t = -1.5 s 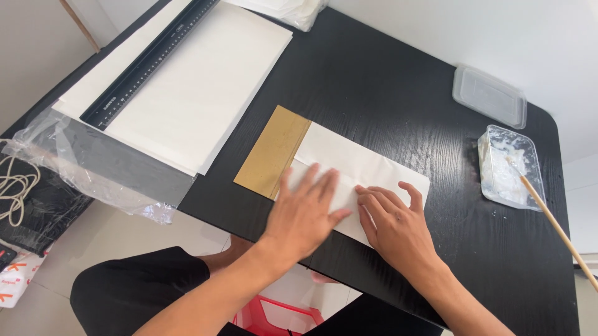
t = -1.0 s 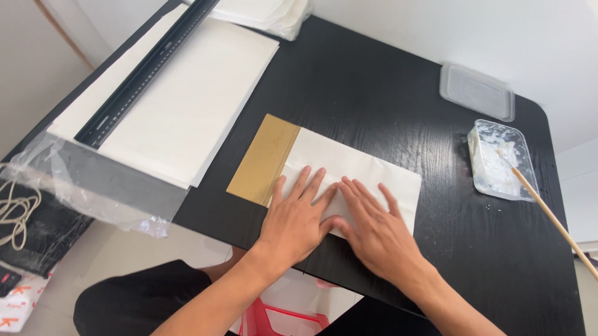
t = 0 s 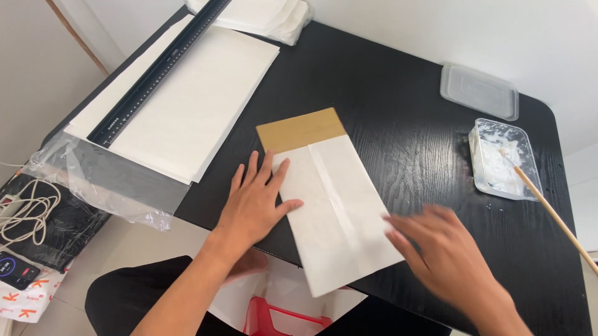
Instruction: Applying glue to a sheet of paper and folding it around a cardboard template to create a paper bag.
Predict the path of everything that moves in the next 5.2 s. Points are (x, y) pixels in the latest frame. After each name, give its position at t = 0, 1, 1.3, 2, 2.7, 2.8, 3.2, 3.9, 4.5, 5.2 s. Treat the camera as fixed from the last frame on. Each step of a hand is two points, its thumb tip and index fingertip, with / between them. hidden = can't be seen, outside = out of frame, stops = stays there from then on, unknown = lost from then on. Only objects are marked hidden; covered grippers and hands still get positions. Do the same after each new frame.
white folded paper bag: (335, 211) (314, 188) (318, 178) (319, 179) (319, 181) (320, 183) (320, 180) (317, 182) stops
brown cardboard template: (301, 131) (309, 108) (311, 104) (311, 104) (313, 101) (312, 103) (312, 100) (310, 101) (310, 100) (312, 105)
left hand: (300, 201)/(285, 162) (290, 187)/(295, 173) (316, 247)/(319, 229) (319, 190)/(322, 192) (310, 134)/(308, 125) (309, 135)/(307, 126) (308, 132)/(309, 120) (306, 133)/(306, 124) stops
right hand: (390, 236)/(384, 219) (321, 153)/(315, 132) (320, 145)/(316, 126) (322, 143)/(319, 124) (328, 144)/(319, 126) (327, 144)/(317, 126) (327, 142)/(316, 125) (311, 168)/(317, 124) (312, 171)/(315, 121) (312, 166)/(315, 127)

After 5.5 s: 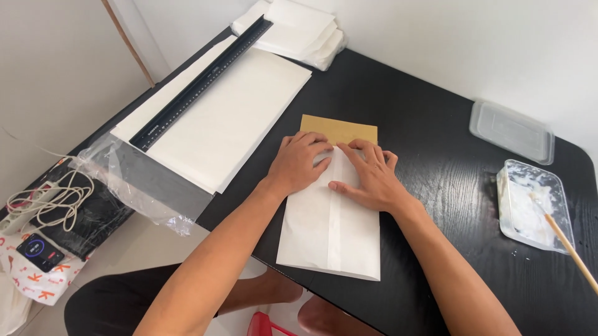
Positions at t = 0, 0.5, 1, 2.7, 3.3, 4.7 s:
white folded paper bag: (331, 211) (330, 201) (333, 206) (334, 199) stops
left hand: (331, 159)/(331, 150) (326, 154)/(326, 146) (336, 164)/(334, 151) outside outside outside/(449, 328)
right hand: (327, 183)/(337, 148) (347, 204)/(336, 196) (347, 206)/(336, 198) (353, 205)/(340, 192) (348, 205)/(335, 192) (348, 201)/(338, 189)

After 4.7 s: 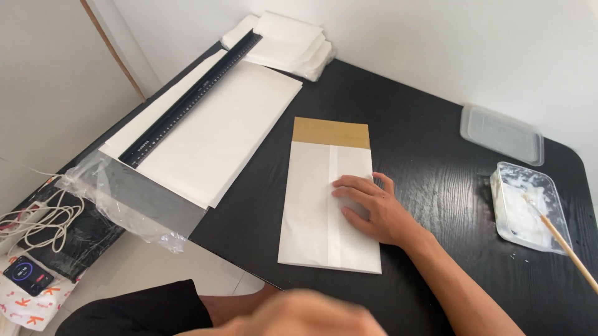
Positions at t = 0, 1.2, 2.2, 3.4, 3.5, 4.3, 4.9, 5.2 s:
white folded paper bag: (329, 203) (327, 209) (328, 210) (324, 211) (325, 211) (326, 212) (327, 236) (333, 233)
brown cardboard template: (331, 133) (328, 137) (328, 138) (324, 138) (326, 139) (328, 142) (336, 158) (344, 154)
left hand: outside/(452, 335) (323, 286)/(315, 263) (325, 295)/(325, 267) (285, 296)/(285, 291) (283, 288)/(274, 287) (289, 324)/(282, 314) (292, 226)/(294, 215) (297, 230)/(296, 213)
right hand: (344, 210)/(333, 198) (343, 213)/(330, 201) (344, 214)/(331, 202) (341, 214)/(328, 203) (342, 214)/(329, 203) (343, 217)/(330, 203) (351, 205)/(342, 197) (351, 191)/(349, 175)

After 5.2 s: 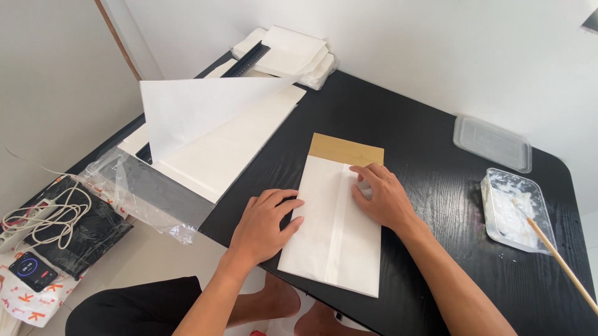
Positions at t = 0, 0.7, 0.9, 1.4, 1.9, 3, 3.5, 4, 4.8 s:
white folded paper bag: (335, 224) (336, 230) (338, 229) (340, 230) (341, 230) (348, 223) (347, 219) (335, 203) (340, 208)
brown cardboard template: (347, 151) (348, 154) (346, 154) (348, 156) (347, 156) (337, 149) (336, 146) (324, 137) (322, 141)
left hand: (302, 219)/(301, 205) (301, 216)/(302, 210) (302, 217)/(302, 211) (302, 219)/(302, 213) (303, 221)/(302, 218) (311, 306)/(307, 298) (324, 219)/(327, 207) (319, 212)/(321, 197) (315, 213)/(320, 200)
right hand: (352, 187)/(350, 172) (349, 190)/(349, 168) (351, 192)/(351, 173) (357, 193)/(353, 180) (358, 193)/(353, 180) (357, 192)/(347, 175) (363, 185)/(358, 169) (362, 240)/(351, 228) (365, 299)/(359, 266)

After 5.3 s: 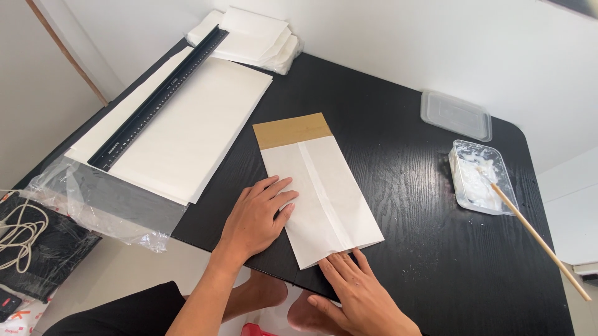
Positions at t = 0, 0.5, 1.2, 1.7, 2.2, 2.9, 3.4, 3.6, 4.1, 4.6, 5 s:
white folded paper bag: (319, 199) (318, 198) (312, 189) (314, 189) (316, 196) (311, 195) (310, 195) (312, 197) (314, 199) (312, 198) (307, 189)
brown cardboard template: (292, 131) (292, 131) (292, 129) (294, 129) (291, 128) (278, 129) stops
left hand: (290, 205)/(296, 196) (288, 203)/(294, 197) (290, 206)/(293, 209) (288, 203)/(294, 203) (286, 200)/(282, 218) (276, 219)/(277, 222) (275, 217)/(275, 221) (276, 217)/(275, 221) (326, 192)/(323, 195) (333, 187)/(344, 188) (286, 209)/(286, 220)
right hand: (307, 297)/(312, 259) (299, 291)/(304, 255) (293, 258)/(308, 238) (300, 258)/(303, 232) (308, 266)/(308, 256) (306, 265)/(307, 260) (301, 269)/(307, 261) (298, 282)/(305, 258) (295, 284)/(306, 256) (296, 281)/(305, 252) (295, 276)/(305, 241)

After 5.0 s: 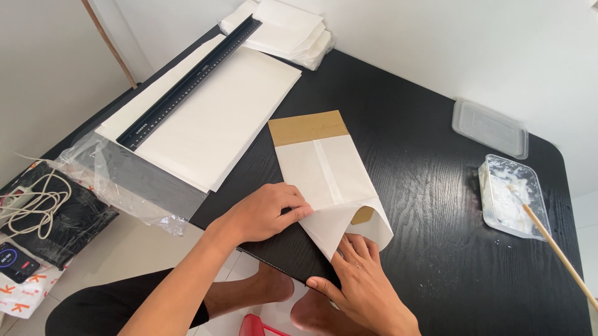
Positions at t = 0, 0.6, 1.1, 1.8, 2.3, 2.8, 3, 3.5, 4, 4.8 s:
brown cardboard template: (307, 128) (308, 127) (309, 126) (318, 124) (328, 123) (329, 122) (329, 124) (330, 123) (331, 121) (326, 122)
left hand: (308, 209)/(306, 220) (298, 210)/(300, 215) (301, 211)/(303, 215) (300, 204)/(301, 202) (299, 199)/(301, 196) (300, 197)/(307, 197) (300, 196)/(305, 197) (293, 193)/(296, 185) stops
right hand: (310, 279)/(322, 244) (311, 280)/(323, 244) (316, 273)/(325, 235) (408, 196)/(395, 185) (379, 193)/(373, 190) (377, 199)/(369, 192) (377, 199)/(369, 191) (375, 196)/(370, 189) (373, 197)/(368, 194) (379, 218)/(372, 193)

